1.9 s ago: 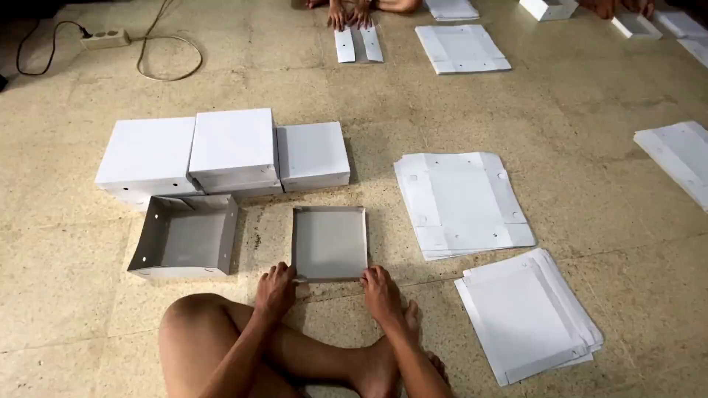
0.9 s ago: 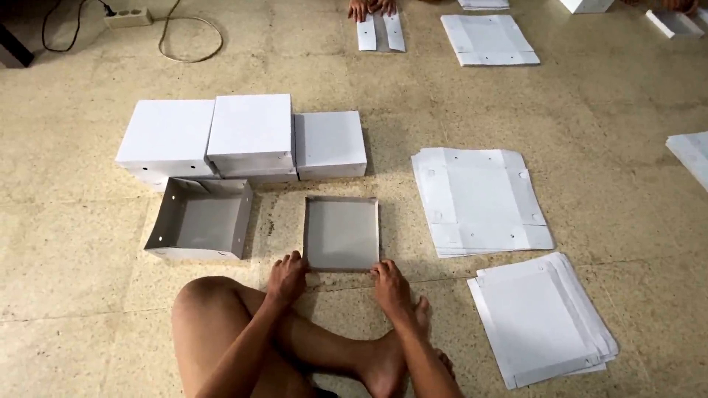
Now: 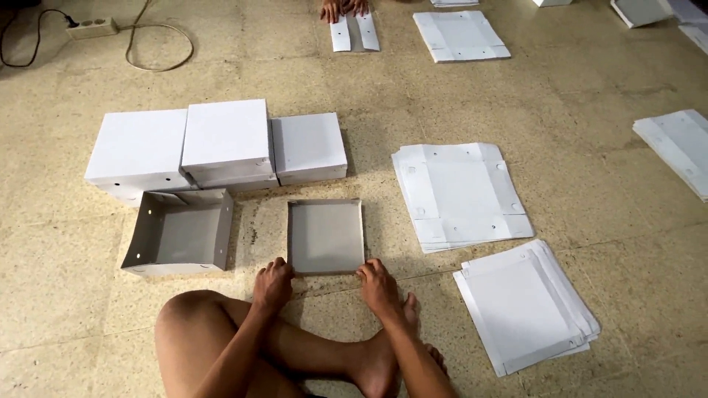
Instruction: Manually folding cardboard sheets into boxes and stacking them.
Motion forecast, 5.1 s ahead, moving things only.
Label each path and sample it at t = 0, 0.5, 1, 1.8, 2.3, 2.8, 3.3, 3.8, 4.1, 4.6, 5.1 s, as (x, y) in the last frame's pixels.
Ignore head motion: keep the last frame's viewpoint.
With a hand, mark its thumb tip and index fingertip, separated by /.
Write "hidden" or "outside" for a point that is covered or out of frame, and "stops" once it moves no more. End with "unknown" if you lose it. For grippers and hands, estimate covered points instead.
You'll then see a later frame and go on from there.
shallow cardboard box lid: (325, 237) (326, 235) (325, 234) (324, 231) (324, 234) (349, 194) (342, 223) (336, 222) (335, 239) (329, 236) (325, 229)
left hand: (292, 276)/(288, 276) (292, 276)/(289, 276) (280, 273)/(287, 254) (290, 273)/(281, 247) unknown
right hand: (358, 272)/(360, 272) (357, 274)/(361, 275) (357, 272)/(364, 251) (354, 263)/(360, 248) (360, 259)/(363, 263) (386, 208)/(395, 209) (365, 247)/(367, 242) (358, 259)/(356, 267) (352, 286)/(358, 290) (346, 288)/(351, 289) (361, 278)/(356, 281)

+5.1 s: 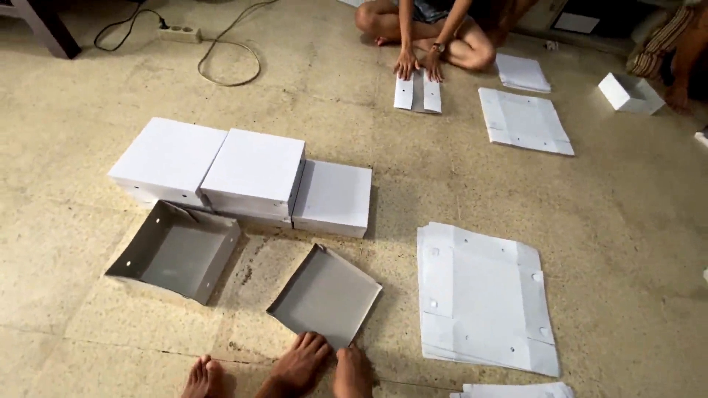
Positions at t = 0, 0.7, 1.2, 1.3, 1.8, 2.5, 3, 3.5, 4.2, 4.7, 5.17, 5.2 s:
shallow cardboard box lid: (325, 297) (327, 304) (316, 304) (313, 306) (307, 304) (317, 289) (304, 294) (300, 297) (319, 290) (313, 283) stops
left hand: (329, 365)/(328, 359) (332, 366)/(333, 361) (315, 367)/(324, 365) (313, 368)/(323, 366) (290, 373)/(300, 373) (277, 335)/(277, 321) (254, 330)/(256, 325) (326, 367)/(330, 346) (287, 361)/(315, 350) (280, 329)/(272, 309) (273, 326)/(264, 313) (272, 326)/(266, 314)
right hand: (347, 367)/(341, 368) (340, 366)/(341, 366) (330, 372)/(330, 367) (326, 373)/(325, 369) (355, 332)/(371, 313) (357, 325)/(360, 320) (342, 332)/(343, 332) (323, 347)/(325, 350) (365, 321)/(377, 301) (351, 324)/(359, 314) (342, 327)/(351, 313) (342, 327)/(350, 313)

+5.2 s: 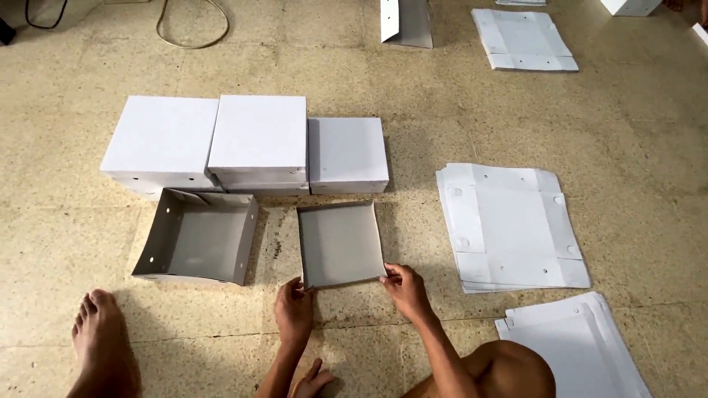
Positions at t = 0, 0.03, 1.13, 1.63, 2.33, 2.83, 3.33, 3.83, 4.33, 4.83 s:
shallow cardboard box lid: (341, 244) (340, 245) (365, 250) (358, 250) (331, 249) (328, 249) (322, 251) stops
left hand: (313, 291)/(301, 280) (312, 291)/(302, 281) (345, 297)/(345, 297) (383, 315)/(381, 305) (366, 297)/(369, 291) (366, 295)/(365, 287) (363, 295)/(363, 288) (361, 292)/(362, 284) (360, 291)/(360, 287) (355, 286)/(360, 285)
right hand: (381, 280)/(386, 265) (381, 280)/(385, 265) (387, 274)/(425, 268) (382, 280)/(381, 277) (370, 285)/(368, 281) (367, 285)/(364, 289) (367, 288)/(361, 292) (368, 284)/(358, 289) (364, 286)/(358, 291) (363, 290)/(359, 296)

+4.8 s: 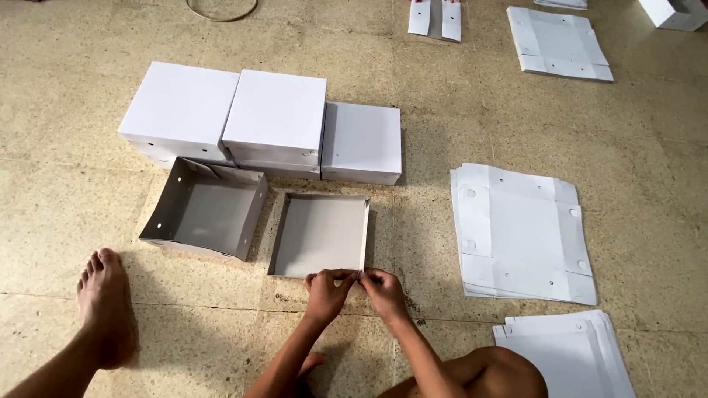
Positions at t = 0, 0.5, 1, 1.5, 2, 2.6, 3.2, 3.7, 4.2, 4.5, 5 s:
shallow cardboard box lid: (321, 235) (318, 238) (316, 240) (314, 240) (307, 240) (361, 243) (368, 236) (371, 233) (368, 222) stops
left hand: (354, 273)/(359, 272) (358, 277)/(358, 274) (356, 277)/(358, 273) (354, 278)/(356, 274) (348, 273)/(351, 266) (365, 296)/(374, 303) (359, 293)/(359, 299) (351, 293)/(355, 295) (342, 271)/(335, 260) (343, 268)/(338, 259) (336, 271)/(333, 265)
right hand: (361, 278)/(357, 283) (361, 278)/(359, 285) (360, 274)/(357, 282) (359, 276)/(360, 278) (353, 284)/(352, 269) (402, 254)/(429, 229) (406, 250)/(425, 234) (415, 249)/(426, 237) (413, 251)/(419, 237) (408, 250)/(416, 238) (406, 251)/(411, 233)

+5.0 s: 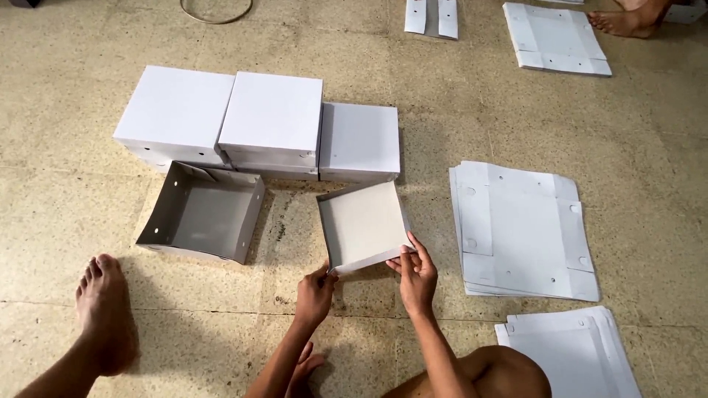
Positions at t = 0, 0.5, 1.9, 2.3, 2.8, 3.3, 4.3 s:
shallow cardboard box lid: (364, 227) (354, 222) (331, 239) stops
left hand: (335, 273)/(332, 266) (350, 267)/(352, 250) (373, 266)/(378, 269) (377, 269)/(380, 268) (374, 263)/(377, 265) (371, 263)/(375, 260) (376, 266)/(380, 263)
right hand: (405, 251)/(410, 233) (387, 257)/(392, 239) (375, 273)/(381, 251) (374, 275)/(384, 250) (373, 271)/(382, 258) (379, 267)/(380, 263) (383, 267)/(381, 263)

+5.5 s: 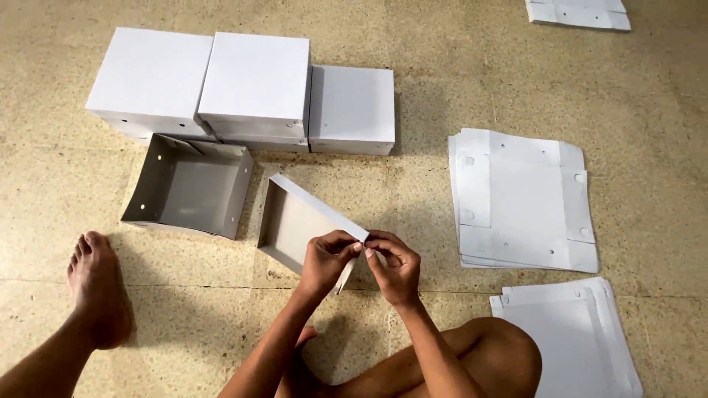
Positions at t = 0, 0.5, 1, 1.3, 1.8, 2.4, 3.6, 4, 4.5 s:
shallow cardboard box lid: (309, 230) (305, 234) (325, 222) (328, 219) (330, 222) (331, 227) (338, 222) stops
left hand: (365, 245)/(363, 245) (361, 247)/(362, 249) (364, 252)/(373, 245) (356, 255)/(371, 245) (278, 272)/(298, 264) (294, 280)/(301, 271) (293, 277)/(302, 255) (293, 277)/(308, 266) (292, 271)/(303, 261)
right hand: (364, 249)/(364, 245) (361, 254)/(361, 238) (372, 253)/(377, 240) (379, 252)/(377, 243) (375, 260)/(377, 259) (375, 266)/(377, 265) (378, 266)/(381, 257) (384, 262)/(379, 257) (378, 270)/(381, 258)

